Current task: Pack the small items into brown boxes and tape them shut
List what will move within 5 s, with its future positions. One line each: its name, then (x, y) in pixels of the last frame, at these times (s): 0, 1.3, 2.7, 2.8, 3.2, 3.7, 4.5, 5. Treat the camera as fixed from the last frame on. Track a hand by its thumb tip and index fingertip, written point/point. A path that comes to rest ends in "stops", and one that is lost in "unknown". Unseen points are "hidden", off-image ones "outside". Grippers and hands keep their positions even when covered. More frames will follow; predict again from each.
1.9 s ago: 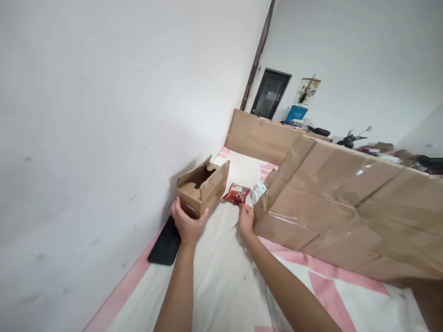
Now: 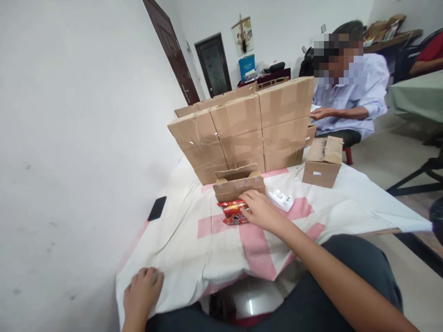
red snack bag: (234, 212) (244, 232) stops
crumpled white label sheet: (315, 109) (315, 109) (315, 109) (315, 109) (315, 109) (288, 154) (291, 151) (296, 147)
right hand: (243, 207)/(238, 201) (306, 164)/(305, 166) (278, 178)/(282, 174) (284, 170)/(292, 166) (301, 158)/(296, 158) (303, 150)/(285, 153) (285, 164)/(283, 162) (276, 168)/(291, 155)

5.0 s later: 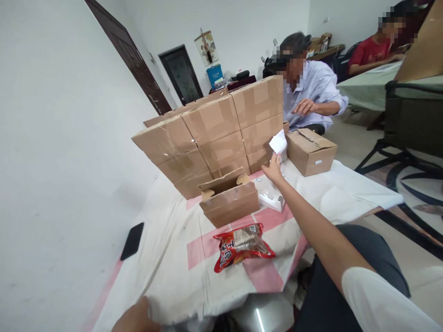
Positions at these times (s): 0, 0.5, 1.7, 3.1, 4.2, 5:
brown cardboard box: (229, 200) (229, 200) (229, 200) (229, 200) (233, 218) (241, 232)
red snack bag: (242, 246) (242, 246) (242, 246) (242, 246) (238, 183) (230, 223)
crumpled white label sheet: (278, 144) (292, 154) (282, 168) stops
left hand: (152, 331)/(149, 310) (157, 325)/(150, 309) (157, 324)/(149, 309) (154, 325)/(146, 312) (207, 248)/(212, 246) (213, 274)/(216, 279)
right hand: (261, 168)/(273, 153) (286, 168)/(298, 154) (280, 189)/(274, 184) (263, 184)/(261, 182) (240, 198)/(233, 180) (239, 223)/(221, 217)

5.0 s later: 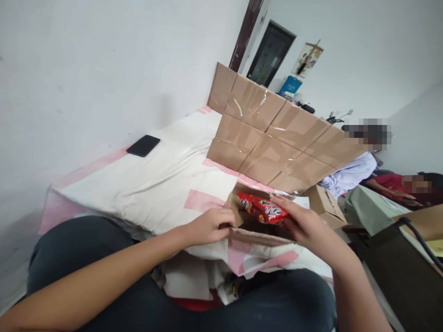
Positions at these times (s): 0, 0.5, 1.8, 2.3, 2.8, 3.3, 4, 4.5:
brown cardboard box: (260, 219) (259, 240) (250, 233) (247, 226) (250, 223) (253, 231) (245, 218) (231, 208)
red snack bag: (262, 208) (244, 236) (256, 210) (241, 218) hidden hidden (236, 217) hidden
left hand: (230, 230)/(233, 235) (220, 244)/(225, 249) (211, 224)/(219, 224) (211, 216)/(221, 208) (208, 216)/(219, 205) (208, 222)/(223, 213) (208, 218)/(216, 212) (206, 202)/(207, 183)
right hand: (284, 216)/(268, 200) (256, 235)/(243, 233) (271, 213)/(266, 211) (243, 218)/(235, 215) (257, 232)/(257, 238) (260, 251)/(266, 258) (274, 207)/(272, 211) (275, 208)/(258, 207)

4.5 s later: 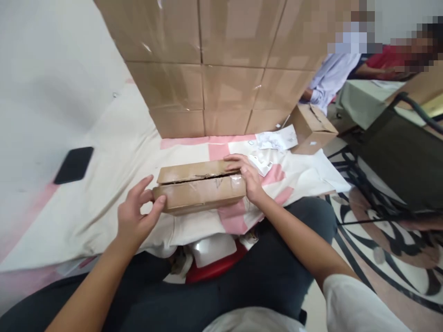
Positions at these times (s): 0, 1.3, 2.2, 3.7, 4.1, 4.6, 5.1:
brown cardboard box: (201, 186) (205, 185) (205, 185) (217, 169) stops
left hand: (165, 197)/(150, 177) (183, 199)/(189, 186) (183, 199)/(189, 185) (270, 182)/(275, 158) (266, 174)/(262, 149) stops
right hand: (244, 165)/(228, 171) (263, 159)/(264, 161) (268, 168)/(268, 166) (279, 176)/(290, 174) (283, 178)/(294, 181) (277, 177)/(283, 186) (279, 177)/(285, 181)

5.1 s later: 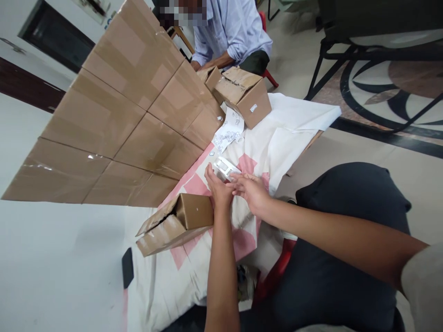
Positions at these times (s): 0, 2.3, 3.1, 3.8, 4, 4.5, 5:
brown cardboard box: (176, 223) (176, 223) (176, 223) (185, 217) (192, 218) (203, 225) (199, 224)
strip of clear tape: hidden (239, 180) (233, 183) (219, 203) (206, 204) (194, 220) (188, 221)
left hand: (235, 176)/(209, 163) (239, 175)/(212, 164) (216, 178)/(208, 168) (157, 225)/(152, 217) (176, 231)/(169, 223) (193, 224)/(189, 213) (181, 229)/(184, 230)
right hand: (233, 182)/(239, 182) (239, 184)/(247, 187) (236, 187)/(240, 189) (228, 208)/(235, 206) (221, 212)/(229, 210) (216, 223)/(232, 217) (206, 229)/(227, 232)

